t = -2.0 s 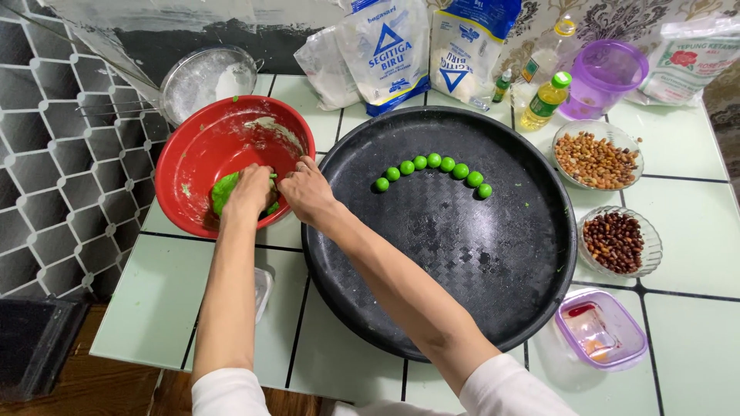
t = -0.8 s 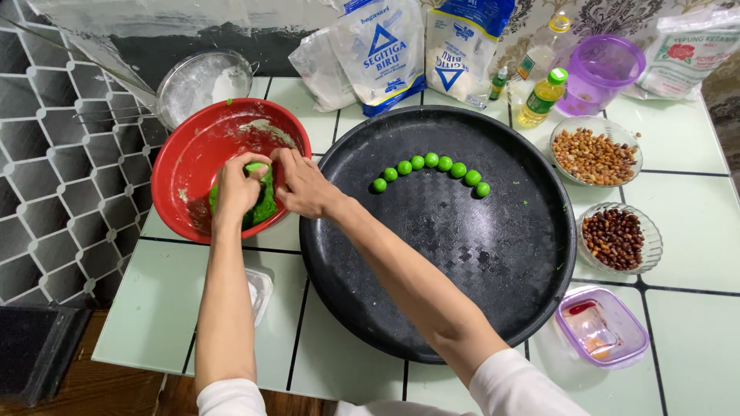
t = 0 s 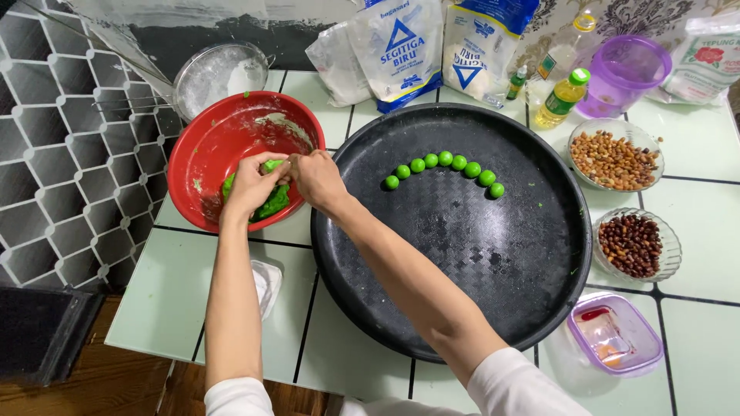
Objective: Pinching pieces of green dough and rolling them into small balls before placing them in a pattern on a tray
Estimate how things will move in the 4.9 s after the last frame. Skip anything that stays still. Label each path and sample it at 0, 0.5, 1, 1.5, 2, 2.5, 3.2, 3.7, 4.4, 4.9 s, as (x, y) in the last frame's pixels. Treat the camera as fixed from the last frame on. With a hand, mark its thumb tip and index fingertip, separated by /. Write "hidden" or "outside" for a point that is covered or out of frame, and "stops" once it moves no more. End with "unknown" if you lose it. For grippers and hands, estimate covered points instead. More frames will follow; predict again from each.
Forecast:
small piece of green dough: (273, 168) (255, 155) (234, 151) (363, 180) (420, 183) (471, 195) (455, 176) (440, 186) (493, 207) (473, 194)
left hand: (291, 165)/(292, 153) (247, 146)/(259, 143) (222, 145)/(248, 144) (346, 167)/(371, 157) (399, 175)/(427, 177) (478, 193)/(476, 164) (463, 189)/(459, 150) (447, 185)/(454, 174) (485, 205)/(489, 165) (465, 192)/(475, 173)
right hand: (290, 170)/(295, 170) (289, 174)/(282, 165) (285, 175)/(274, 137) (420, 178)/(397, 171) (447, 195)/(430, 176) (458, 206)/(447, 221) (472, 213)/(467, 169) (466, 211)/(451, 193) (487, 206)/(470, 202) (485, 203)/(485, 167)

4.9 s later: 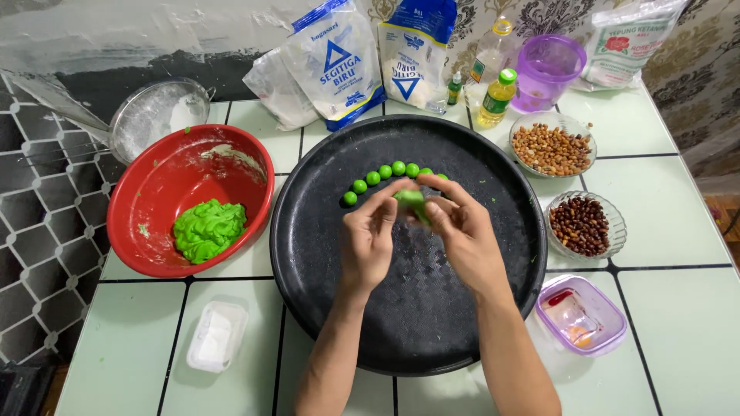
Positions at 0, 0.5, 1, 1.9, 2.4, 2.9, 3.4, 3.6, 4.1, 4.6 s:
small piece of green dough: (412, 202) (386, 199) (409, 212) (377, 200) (426, 198) (406, 183) (413, 201) (403, 209) (350, 190) (369, 210)
left hand: (401, 201)/(410, 181) (386, 197)/(395, 185) (425, 212)/(430, 193) (367, 195)/(390, 209) (423, 218)/(420, 196) (404, 198)/(399, 168) (406, 207)/(417, 179) (406, 202)/(407, 181) (353, 190)/(372, 183) (362, 197)/(382, 229)
right hand: (424, 209)/(419, 174) (428, 203)/(412, 186) (408, 219)/(411, 243) (412, 204)/(400, 173) (414, 206)/(410, 169) (410, 200)/(412, 161) (411, 213)/(414, 164) (410, 221)/(409, 167) (423, 203)/(419, 159) (411, 204)/(387, 189)

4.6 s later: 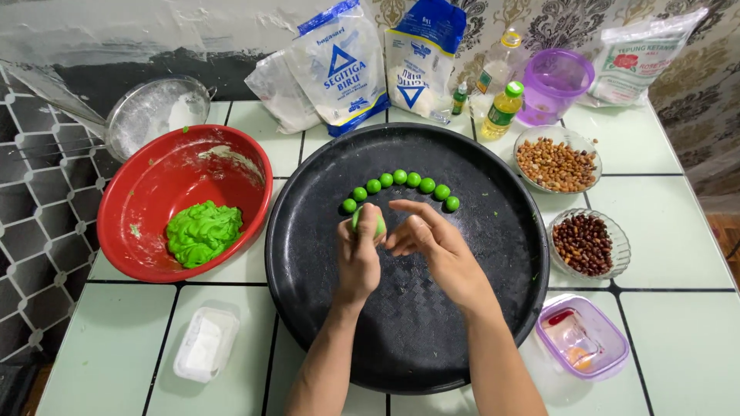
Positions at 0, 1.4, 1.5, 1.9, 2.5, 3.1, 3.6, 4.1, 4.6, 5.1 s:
small piece of green dough: (369, 223) (418, 230) (418, 236) (368, 204) (404, 224) (386, 206) (400, 218) (382, 197) (416, 219) (412, 199)
left hand: (362, 210)/(382, 243) (423, 231)/(434, 207) (407, 222)/(422, 215) (378, 207)/(374, 175) (393, 218)/(420, 226) (390, 210)/(401, 187) (407, 222)/(418, 226) (399, 224)/(395, 190) (402, 240)/(428, 215) (417, 230)/(411, 179)
right hand: (413, 219)/(388, 202) (412, 229)/(423, 181) (414, 232)/(420, 184) (423, 226)/(403, 181) (398, 238)/(412, 183) (442, 241)/(424, 174) (399, 233)/(402, 187) (418, 243)/(404, 184) (413, 227)/(415, 187) (445, 225)/(423, 176)

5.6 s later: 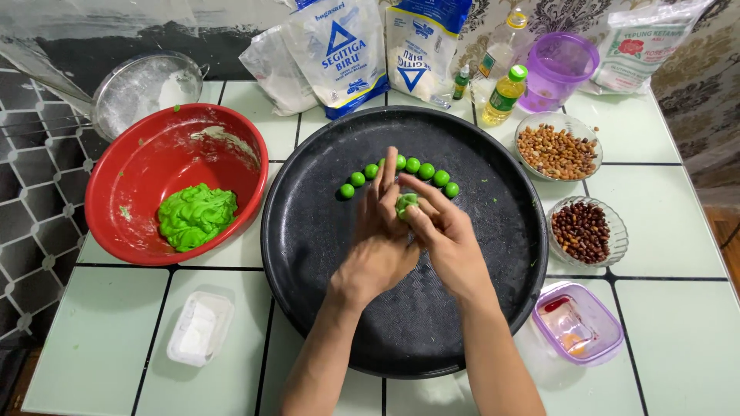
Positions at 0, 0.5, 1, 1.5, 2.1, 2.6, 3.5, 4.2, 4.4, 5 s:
small piece of green dough: (407, 206) (415, 211) (427, 191) (377, 198) (376, 201) (416, 214) (414, 202) (397, 183) (393, 200) (432, 193)
left hand: (425, 226)/(408, 185) (435, 240)/(424, 173) (428, 213)/(427, 172) (351, 192)/(393, 205) (375, 191)/(397, 200) (414, 210)/(397, 161) (404, 204)/(421, 180) (405, 198)/(396, 158) (396, 197)/(408, 183) (416, 204)/(429, 183)
right hand: (414, 207)/(407, 172) (420, 223)/(427, 170) (465, 203)/(472, 150) (423, 207)/(409, 181) (415, 209)/(397, 187) (412, 215)/(400, 206) (402, 223)/(422, 173) (433, 206)/(420, 165) (427, 206)/(421, 171) (452, 190)/(458, 155)

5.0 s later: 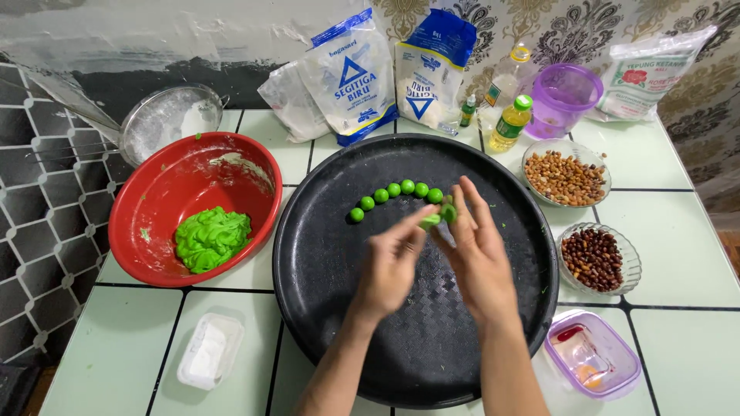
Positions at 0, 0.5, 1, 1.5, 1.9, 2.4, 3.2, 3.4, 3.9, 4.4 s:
small piece of green dough: (438, 217) (402, 231) (432, 220) (363, 222) (410, 235) (434, 223) (420, 242) (429, 254) (428, 228) (363, 227)
left hand: (423, 228)/(435, 207) (401, 226)/(419, 227) (412, 224)/(434, 206) (347, 216)/(383, 227) (415, 232)/(426, 218) (424, 227)/(436, 204) (430, 233)/(431, 206) (428, 233)/(444, 234) (420, 231)/(430, 206) (334, 206)/(378, 221)
right hand: (457, 215)/(463, 181) (419, 237)/(416, 191) (452, 225)/(452, 189) (442, 233)/(426, 208) (424, 236)/(418, 200) (446, 226)/(447, 195) (428, 252)/(429, 189) (430, 267)/(423, 199) (440, 234)/(442, 186) (423, 241)/(410, 209)

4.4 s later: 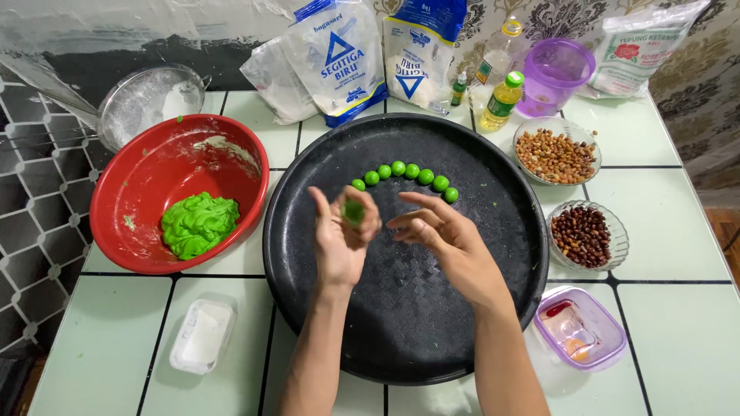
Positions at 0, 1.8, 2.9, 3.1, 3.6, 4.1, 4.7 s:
small piece of green dough: (353, 210) hidden (445, 245) (380, 209) (415, 215) (387, 200) (409, 216)
left hand: (322, 189)/(368, 204) (394, 218)/(415, 179) (461, 251)/(479, 224) (364, 196)/(402, 198) (380, 194)/(433, 184) (378, 189)/(406, 177) (404, 203)/(419, 197)
right hand: (413, 223)/(400, 191) (421, 271)/(433, 190) (525, 204)/(544, 182) (446, 201)/(445, 175) (421, 222)/(432, 177) (420, 211)/(404, 184) (418, 228)/(423, 174)

